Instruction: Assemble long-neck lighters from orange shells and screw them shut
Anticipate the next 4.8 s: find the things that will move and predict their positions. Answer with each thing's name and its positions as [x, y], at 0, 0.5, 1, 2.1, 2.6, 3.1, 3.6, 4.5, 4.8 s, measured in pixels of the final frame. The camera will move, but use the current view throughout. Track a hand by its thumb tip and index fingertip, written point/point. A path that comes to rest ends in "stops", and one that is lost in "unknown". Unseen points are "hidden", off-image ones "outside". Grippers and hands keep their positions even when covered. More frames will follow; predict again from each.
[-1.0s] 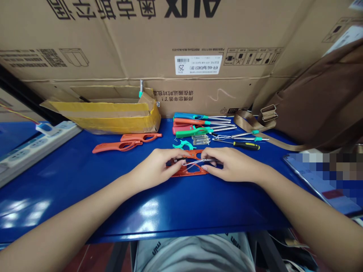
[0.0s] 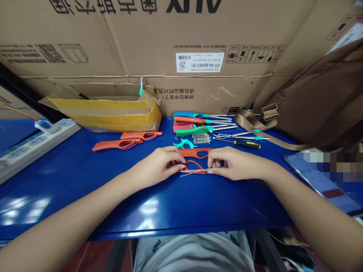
left hand: [184, 166]/[187, 166] [183, 163]/[185, 164] [184, 168]/[186, 166] [185, 170]/[186, 167] [184, 174]/[187, 169] stops
right hand: [211, 172]/[213, 172] [210, 168]/[214, 169] [212, 169]/[214, 170] [208, 167]/[211, 171] [208, 167]/[212, 171] [208, 166]/[213, 172] [207, 165]/[211, 169] [201, 164]/[208, 160] [193, 141]/[189, 143]

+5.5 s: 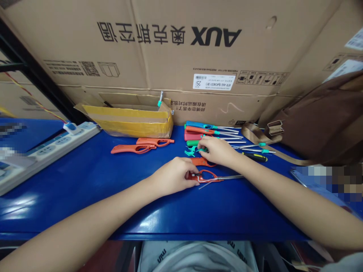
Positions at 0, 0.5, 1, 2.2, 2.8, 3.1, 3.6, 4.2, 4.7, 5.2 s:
green plastic trigger: [201, 149] [213, 161] [211, 168] [209, 172] stops
left hand: [197, 182]/[200, 177] [200, 179]/[203, 169] [207, 177]/[207, 168] [198, 175]/[199, 173] [197, 175]/[199, 177] [198, 173]/[201, 175] [201, 174]/[204, 177] [201, 181]/[205, 178] stops
right hand: [201, 151]/[199, 150] [211, 160]/[212, 158] [211, 171]/[207, 162] [216, 174]/[216, 177] [213, 176]/[214, 181] [214, 176]/[215, 181] [216, 176]/[218, 180] [218, 176]/[219, 180] [216, 175]/[218, 181] [215, 177]/[219, 183]

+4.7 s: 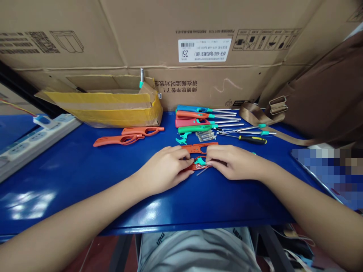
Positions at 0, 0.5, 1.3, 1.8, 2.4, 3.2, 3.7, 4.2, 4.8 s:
left hand: [192, 171]/[193, 168] [192, 171]/[196, 168] [192, 173]/[197, 170] [192, 174]/[198, 171] [192, 174]/[198, 170] [192, 173]/[198, 166] [192, 173]/[197, 171] [192, 172]/[199, 162] [193, 173]/[202, 168]
right hand: [209, 163]/[211, 169] [208, 165]/[212, 171] [206, 167]/[207, 168] [205, 169]/[203, 167] [204, 168]/[201, 166] [206, 165]/[209, 169] [206, 165]/[209, 169] [204, 166]/[209, 166] [208, 171]/[204, 172]

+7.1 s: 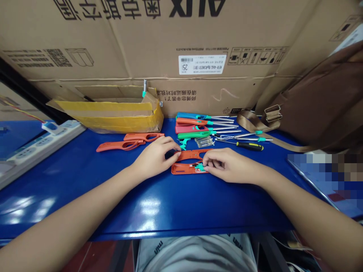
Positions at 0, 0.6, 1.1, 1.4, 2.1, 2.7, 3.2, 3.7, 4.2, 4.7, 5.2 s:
small clear gas tank: [205, 144] [207, 143] [208, 143] [200, 140] [192, 161] [190, 163] [190, 164] stops
left hand: [179, 153]/[181, 153] [205, 145]/[204, 142] [207, 145]/[205, 144] [197, 144]/[197, 144] [191, 166]/[192, 163] [190, 166]/[193, 164] [190, 167]/[193, 164] [190, 167]/[193, 163] [190, 167]/[194, 165] stops
right hand: [207, 168]/[207, 170] [208, 169]/[209, 172] [208, 169]/[209, 172] [209, 168]/[211, 171] [202, 163]/[200, 167] [202, 166]/[202, 170] stops

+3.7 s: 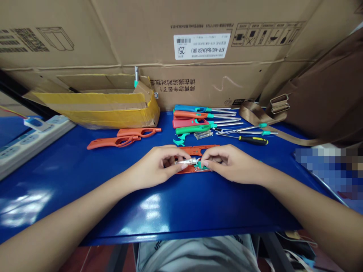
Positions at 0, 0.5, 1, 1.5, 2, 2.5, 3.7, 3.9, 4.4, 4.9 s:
small clear gas tank: [188, 162] [187, 163] [187, 163] [187, 164] [189, 161] [190, 161] [187, 167] [186, 171] [185, 173] [185, 173]
left hand: [189, 165]/[192, 161] [189, 166]/[193, 163] [189, 166]/[193, 163] [190, 167]/[194, 164] [189, 165]/[193, 160] [189, 164]/[192, 160] [188, 166]/[192, 166] [187, 171]/[192, 169] [184, 176]/[190, 174] [184, 175]/[190, 174]
right hand: [202, 164]/[203, 169] [202, 164]/[203, 170] [202, 163]/[202, 170] [202, 164]/[201, 170] [201, 161]/[200, 165] [200, 160]/[200, 163] [202, 174]/[193, 163] [203, 176]/[194, 165] [209, 170]/[208, 173] [212, 173]/[209, 174]

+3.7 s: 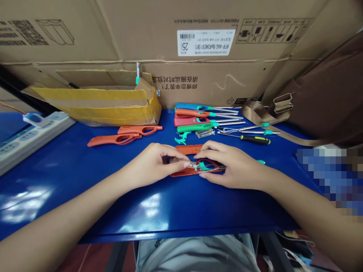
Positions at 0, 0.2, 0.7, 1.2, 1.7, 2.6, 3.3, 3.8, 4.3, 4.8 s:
metal lighter neck with green tip and wires: [221, 168] [221, 168] [224, 168] [225, 170] [225, 170] hidden [229, 169] [229, 169] hidden hidden
orange upper shell half: [195, 150] [195, 150] [195, 150] [195, 150] [195, 150] [195, 150] [197, 150] [195, 152] [194, 166] [194, 168]
small clear gas tank: [189, 165] [188, 169] [187, 171] [186, 172] [186, 171] hidden hidden [184, 171] hidden hidden
left hand: [190, 165]/[193, 165] [189, 170]/[194, 168] [186, 175]/[191, 172] [186, 174]/[192, 173] [184, 174]/[189, 174] [189, 175]/[198, 174] [189, 171]/[196, 167] [182, 157]/[188, 145] [183, 175]/[185, 166] [181, 176]/[185, 168]
right hand: [204, 173]/[195, 162] [205, 175]/[196, 163] [211, 169]/[210, 172] [213, 172]/[211, 173] [213, 173]/[211, 175] [218, 167]/[216, 172] [216, 157]/[211, 154] [214, 146]/[215, 148] [205, 174]/[200, 163] [204, 177]/[199, 164]

